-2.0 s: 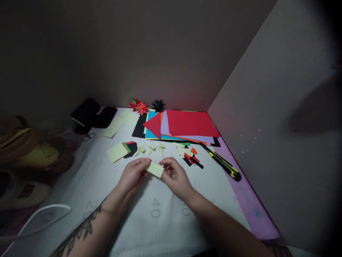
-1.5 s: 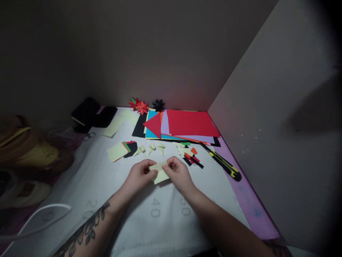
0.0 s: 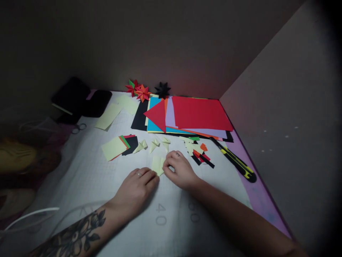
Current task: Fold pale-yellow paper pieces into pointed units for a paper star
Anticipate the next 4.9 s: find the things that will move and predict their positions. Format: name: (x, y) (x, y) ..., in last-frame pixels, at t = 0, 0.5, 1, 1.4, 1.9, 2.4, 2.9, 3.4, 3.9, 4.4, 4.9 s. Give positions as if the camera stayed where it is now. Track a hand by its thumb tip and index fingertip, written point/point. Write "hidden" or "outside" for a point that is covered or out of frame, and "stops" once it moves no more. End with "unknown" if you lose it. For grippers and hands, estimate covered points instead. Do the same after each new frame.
left hand: (150, 184)/(159, 179) (151, 184)/(160, 176) (152, 184)/(161, 176) (152, 188)/(161, 177) (148, 180)/(155, 172) (152, 174)/(155, 173) (154, 168)/(154, 171) (153, 166)/(153, 170) (154, 167)/(153, 170) (152, 168)/(151, 163) (147, 166)/(148, 160)
right hand: (166, 166)/(164, 170) (165, 165)/(164, 169) (165, 165)/(164, 169) (167, 166)/(169, 164) (171, 180)/(160, 175) (170, 179)/(158, 175) (171, 180)/(159, 177) (170, 180)/(157, 177) (170, 180)/(158, 178) (171, 182)/(158, 177) (166, 184)/(157, 177)

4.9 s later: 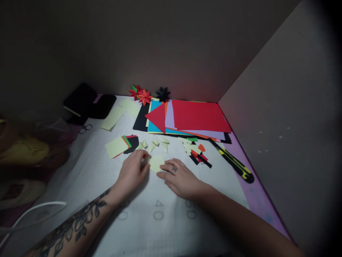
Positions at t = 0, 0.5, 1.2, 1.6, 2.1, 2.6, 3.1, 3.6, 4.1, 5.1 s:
pale-yellow paper piece: (156, 163) (156, 164) (167, 175) (163, 176) (164, 168) (165, 166) (165, 170) (163, 172) (161, 173) (165, 173)
left hand: (147, 164)/(148, 159) (145, 165)/(148, 161) (155, 169)/(157, 166) (155, 171)/(155, 173) (153, 171)/(156, 168) (156, 173)/(156, 175) (157, 173)/(153, 178) (158, 173)/(154, 172) (159, 177)/(160, 180) (155, 174)/(157, 177)
right hand: (165, 182)/(156, 175) (165, 184)/(161, 178) (172, 168)/(169, 169) (168, 169)/(163, 163) (168, 169)/(164, 168) (169, 169)/(173, 171) (169, 170)/(175, 173) (168, 170)/(174, 165) (164, 174)/(163, 172) (169, 166)/(171, 172)

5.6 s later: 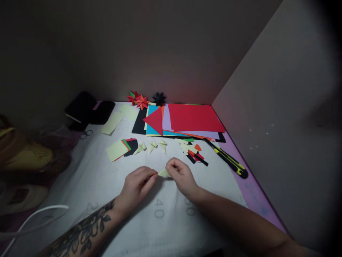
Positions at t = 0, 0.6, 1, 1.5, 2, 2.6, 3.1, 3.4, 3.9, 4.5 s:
pale-yellow paper piece: (164, 173) (162, 175) (160, 176) (164, 171) (154, 159) (163, 171) (157, 163) (158, 165) stops
left hand: (155, 176)/(157, 178) (152, 172)/(153, 178) (156, 174)/(156, 179) (155, 172)/(155, 177) (146, 163)/(146, 166) (157, 175)/(158, 172) (155, 170)/(148, 169) (157, 172)/(153, 170) (152, 178)/(160, 174) (154, 183)/(163, 178)
right hand: (167, 166)/(169, 171) (166, 170)/(167, 174) (164, 171)/(165, 175) (159, 175)/(161, 175) (169, 164)/(171, 167) (165, 167)/(166, 166) (169, 169)/(166, 162) (166, 170)/(160, 173) (165, 169)/(160, 171) (165, 164)/(164, 168)

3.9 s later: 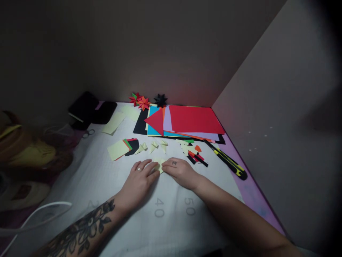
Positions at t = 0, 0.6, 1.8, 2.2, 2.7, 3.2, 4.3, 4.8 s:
left hand: (153, 178)/(161, 173) (154, 183)/(163, 178) (157, 181)/(164, 175) (158, 181)/(164, 177) (158, 182)/(164, 179) (156, 184)/(163, 179) (161, 193)/(164, 183) (160, 191)/(166, 182)
right hand: (166, 169)/(161, 171) (166, 164)/(164, 168) (163, 161)/(162, 163) (163, 161)/(162, 163) (163, 161)/(163, 163) (163, 160)/(163, 163) (175, 169)/(164, 165) (170, 163)/(164, 162)

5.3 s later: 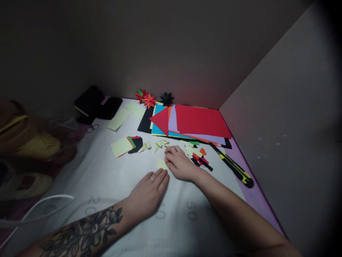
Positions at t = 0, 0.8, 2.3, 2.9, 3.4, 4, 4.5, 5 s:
left hand: (159, 191)/(169, 177) (156, 189)/(167, 176) (168, 201)/(169, 184) (162, 205)/(168, 189) (152, 174)/(159, 173) (155, 181)/(156, 179) (156, 171)/(160, 173) (161, 171)/(162, 173)
right hand: (168, 162)/(166, 165) (171, 165)/(167, 165) (181, 171)/(172, 162) (176, 180)/(165, 171) (174, 178)/(162, 172) (171, 178)/(159, 170) (173, 181)/(162, 174) (174, 183)/(164, 178)

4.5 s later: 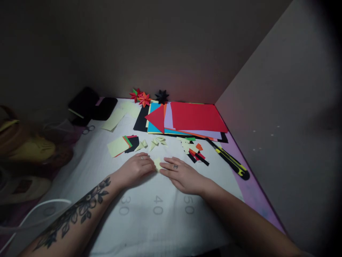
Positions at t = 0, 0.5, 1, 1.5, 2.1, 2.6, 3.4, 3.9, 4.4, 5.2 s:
left hand: (153, 169)/(157, 170) (157, 168)/(158, 170) (157, 166)/(158, 168) (157, 165)/(157, 167) (155, 163)/(155, 165) (150, 158)/(152, 159) (153, 165)/(153, 158) (150, 164)/(153, 162) (155, 165)/(153, 168) (159, 169)/(153, 160)
right hand: (170, 177)/(158, 171) (171, 179)/(161, 175) (170, 180)/(160, 175) (170, 180)/(161, 178) (170, 180)/(161, 178) (171, 181)/(160, 180) (168, 187)/(160, 183) (169, 185)/(162, 183) (168, 169)/(167, 166) (167, 168)/(169, 174)

